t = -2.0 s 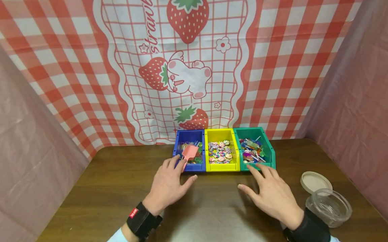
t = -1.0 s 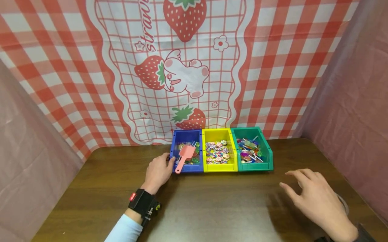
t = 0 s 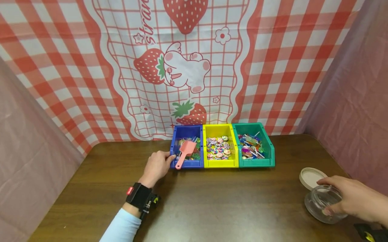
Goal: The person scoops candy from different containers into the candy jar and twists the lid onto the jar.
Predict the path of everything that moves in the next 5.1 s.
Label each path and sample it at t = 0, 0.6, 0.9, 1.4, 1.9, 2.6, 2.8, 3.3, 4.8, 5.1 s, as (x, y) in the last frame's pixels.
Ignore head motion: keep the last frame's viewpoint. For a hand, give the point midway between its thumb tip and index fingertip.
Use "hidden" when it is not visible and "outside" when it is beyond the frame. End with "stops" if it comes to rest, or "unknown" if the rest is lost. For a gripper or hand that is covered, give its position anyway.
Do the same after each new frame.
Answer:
clear plastic jar: (325, 204) (317, 202) (313, 202) (297, 202) (281, 203) (257, 206) (251, 207) (237, 210) (227, 214) (227, 214)
left hand: (178, 153) (178, 153) (178, 153) (178, 154) (178, 154) (178, 154) (178, 154) (178, 154) (178, 146) (179, 144)
right hand: (322, 194) (316, 193) (313, 193) (296, 195) (279, 198) (254, 199) (249, 200) (235, 205) (201, 175) (184, 172)

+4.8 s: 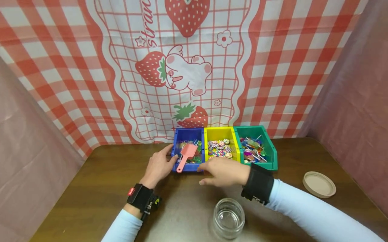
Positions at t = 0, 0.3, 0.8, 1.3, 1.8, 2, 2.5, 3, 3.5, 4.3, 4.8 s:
pink plastic scoop: (188, 153) (188, 153) (189, 151) (190, 147) (196, 149) (194, 151) (191, 153) (191, 155) (191, 155) (193, 158) (188, 157)
right hand: (203, 178) (185, 176) (185, 170) (196, 148) (202, 142) (201, 142) (197, 145) (197, 143) (198, 144) (200, 150) (199, 153)

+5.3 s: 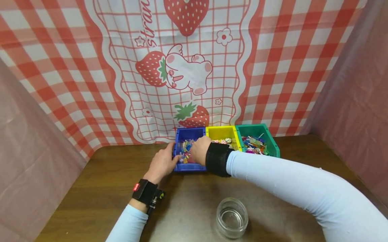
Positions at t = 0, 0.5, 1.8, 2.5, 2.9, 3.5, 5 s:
pink plastic scoop: (190, 157) (190, 154) (191, 144) (192, 143) (193, 144) (194, 144) (211, 160)
right hand: (201, 154) (200, 154) (202, 140) (202, 140) (203, 142) (205, 141) (227, 158)

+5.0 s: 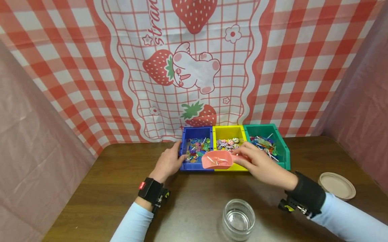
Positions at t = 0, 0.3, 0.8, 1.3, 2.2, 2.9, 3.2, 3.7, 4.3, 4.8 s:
pink plastic scoop: (218, 160) (233, 168) (249, 197) (250, 207) (246, 210) (248, 210) (248, 210) (248, 200) (220, 154) (203, 146)
right hand: (235, 159) (250, 167) (266, 193) (266, 202) (259, 204) (260, 204) (260, 204) (260, 193) (230, 152) (212, 144)

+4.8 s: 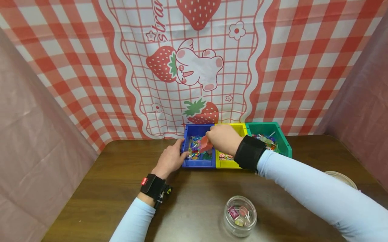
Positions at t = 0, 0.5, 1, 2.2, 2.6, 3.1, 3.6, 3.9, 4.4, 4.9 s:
pink plastic scoop: (206, 143) (200, 152) (198, 149) (198, 139) (198, 141) (198, 140) (198, 141) (200, 139) (201, 137) (206, 132)
right hand: (214, 142) (206, 145) (205, 144) (210, 141) (209, 144) (208, 139) (208, 138) (211, 137) (214, 137) (219, 134)

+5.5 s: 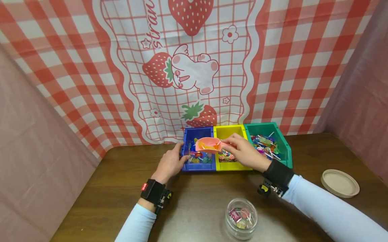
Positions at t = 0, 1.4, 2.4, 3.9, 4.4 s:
pink plastic scoop: (210, 145) (258, 203) (254, 207) stops
right hand: (224, 145) (275, 197) (268, 202) (264, 203) (264, 203)

